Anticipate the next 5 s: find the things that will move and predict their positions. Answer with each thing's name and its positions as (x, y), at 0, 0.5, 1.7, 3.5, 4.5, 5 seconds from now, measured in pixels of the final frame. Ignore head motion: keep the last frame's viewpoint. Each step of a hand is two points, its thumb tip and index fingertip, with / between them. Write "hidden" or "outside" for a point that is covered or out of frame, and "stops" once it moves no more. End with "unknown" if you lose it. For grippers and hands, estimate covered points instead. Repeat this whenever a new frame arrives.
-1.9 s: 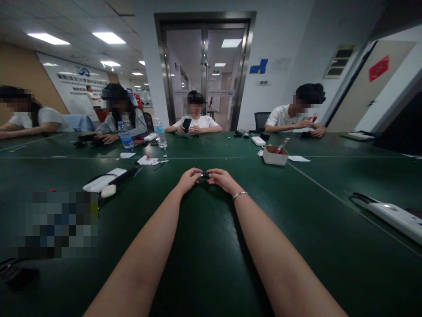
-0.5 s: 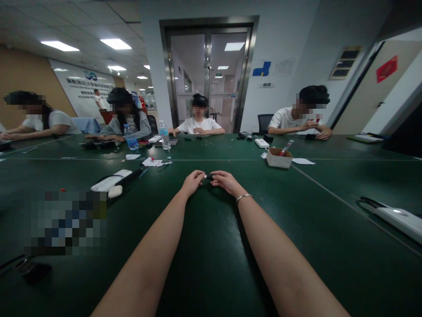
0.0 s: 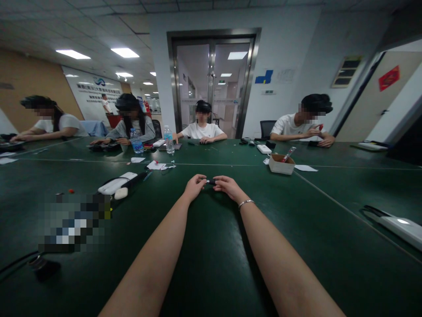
black binder clip: (45, 268) (45, 268) (45, 268) (45, 268) (131, 235) (165, 222)

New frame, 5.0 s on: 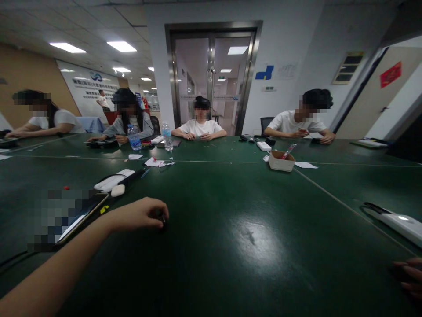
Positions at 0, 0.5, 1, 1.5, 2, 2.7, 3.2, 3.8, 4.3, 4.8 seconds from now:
black binder clip: (162, 220) (204, 173) (208, 175) (212, 179) stops
left hand: (162, 224)/(167, 220) (205, 173)/(203, 170) (207, 173)/(204, 172) (208, 175)/(208, 175) (208, 174)/(207, 176) (207, 173)/(207, 178) (207, 173)/(207, 177) (208, 173)/(207, 176) (208, 173)/(206, 180) (206, 173)/(205, 184)

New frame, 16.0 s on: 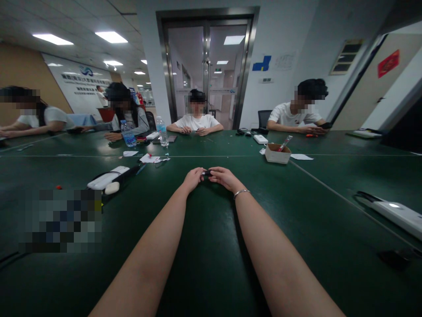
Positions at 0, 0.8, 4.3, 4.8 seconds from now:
black binder clip: (395, 258) (395, 258) (208, 175) (209, 175)
right hand: (210, 173)/(210, 170) (211, 174)/(210, 170) (206, 179)/(204, 177) (206, 179)/(205, 176)

